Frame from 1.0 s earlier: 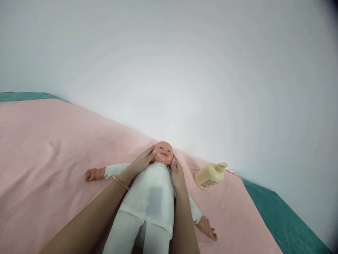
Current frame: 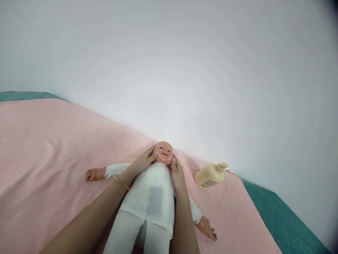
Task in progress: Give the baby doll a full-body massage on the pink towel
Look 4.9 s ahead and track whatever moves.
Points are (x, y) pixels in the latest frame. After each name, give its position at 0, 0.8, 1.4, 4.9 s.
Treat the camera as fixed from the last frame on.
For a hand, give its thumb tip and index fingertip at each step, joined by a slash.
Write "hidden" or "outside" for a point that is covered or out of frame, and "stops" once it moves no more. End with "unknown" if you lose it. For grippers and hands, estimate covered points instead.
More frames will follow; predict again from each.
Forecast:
left hand: (160, 150)/(161, 146) (159, 150)/(156, 145) (169, 145)/(170, 152) (138, 164)/(132, 194)
right hand: (174, 156)/(170, 152) (173, 157)/(173, 153) (218, 168)/(217, 159) (186, 196)/(156, 190)

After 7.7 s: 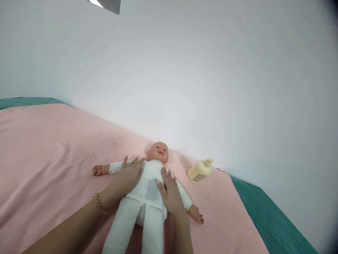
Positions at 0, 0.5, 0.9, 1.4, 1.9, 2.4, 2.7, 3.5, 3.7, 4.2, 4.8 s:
left hand: (140, 169)/(145, 161) (157, 198)/(159, 201) (156, 200)/(163, 197) (148, 173)/(151, 164) (140, 168)/(145, 162) (141, 168)/(146, 163) (150, 171)/(157, 178) (155, 189)/(163, 182) (153, 182)/(159, 173) (141, 167)/(146, 163) (141, 167)/(145, 163)
right hand: (157, 180)/(161, 168) (162, 178)/(163, 170) (163, 178)/(164, 170) (161, 181)/(157, 172) (144, 200)/(140, 188) (153, 182)/(157, 169) (161, 179)/(163, 170) (166, 176)/(165, 169) (166, 175)/(165, 167) (146, 191)/(138, 189) (151, 182)/(150, 172)

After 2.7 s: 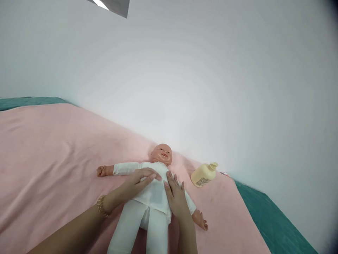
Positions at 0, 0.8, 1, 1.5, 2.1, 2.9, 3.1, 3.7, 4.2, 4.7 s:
left hand: (155, 174)/(161, 182) (159, 192)/(167, 186) (157, 185)/(163, 176) (145, 169)/(149, 165) (144, 169)/(148, 165) (143, 169)/(147, 165) (143, 168)/(147, 165) (143, 169)/(146, 165) (122, 164)/(125, 151) (104, 175)/(106, 168)
right hand: (165, 182)/(167, 172) (170, 179)/(168, 172) (170, 178)/(168, 170) (151, 195)/(143, 192) (155, 185)/(154, 174) (164, 181)/(168, 173) (164, 181)/(168, 172) (166, 181)/(169, 173) (199, 204)/(199, 198) (200, 227)/(199, 213)

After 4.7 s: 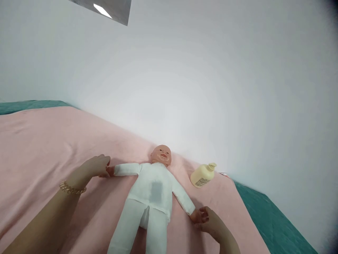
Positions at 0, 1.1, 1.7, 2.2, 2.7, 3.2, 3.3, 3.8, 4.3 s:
left hand: (105, 175)/(107, 169) (140, 164)/(143, 158) (145, 192)/(160, 177) (143, 204)/(163, 186) (147, 184)/(155, 167) (120, 152)/(122, 146) (116, 156)/(118, 149) (104, 169)/(108, 159) (112, 159)/(112, 155)
right hand: (199, 227)/(199, 213) (203, 191)/(205, 181) (162, 204)/(159, 188) (159, 206)/(152, 194) (182, 188)/(182, 179) (206, 202)/(205, 195) (204, 207)/(202, 198) (204, 219)/(198, 207) (206, 213)/(206, 206)

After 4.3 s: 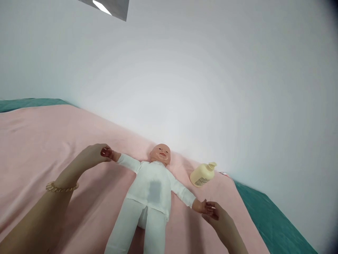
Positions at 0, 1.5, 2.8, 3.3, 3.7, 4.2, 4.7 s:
left hand: (110, 158)/(110, 154) (149, 187)/(161, 176) (105, 165)/(104, 161) (110, 161)/(108, 160) (139, 180)/(145, 176) (143, 204)/(152, 191) (142, 196)/(150, 184)
right hand: (205, 212)/(205, 206) (161, 204)/(155, 190) (202, 218)/(199, 205) (202, 208)/(202, 196) (183, 196)/(184, 182) (158, 204)/(148, 195) (164, 201)/(157, 188)

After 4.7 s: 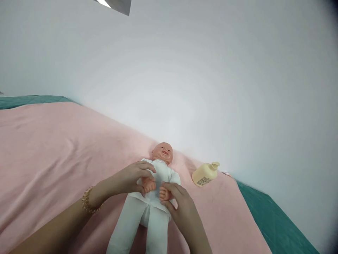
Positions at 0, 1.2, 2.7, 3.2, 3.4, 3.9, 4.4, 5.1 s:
right hand: (167, 201)/(160, 187) (203, 213)/(201, 212) (162, 204)/(157, 195) (162, 202)/(157, 193) (173, 204)/(168, 185) (206, 212)/(202, 198) (205, 219)/(198, 201) (206, 200)/(205, 190)

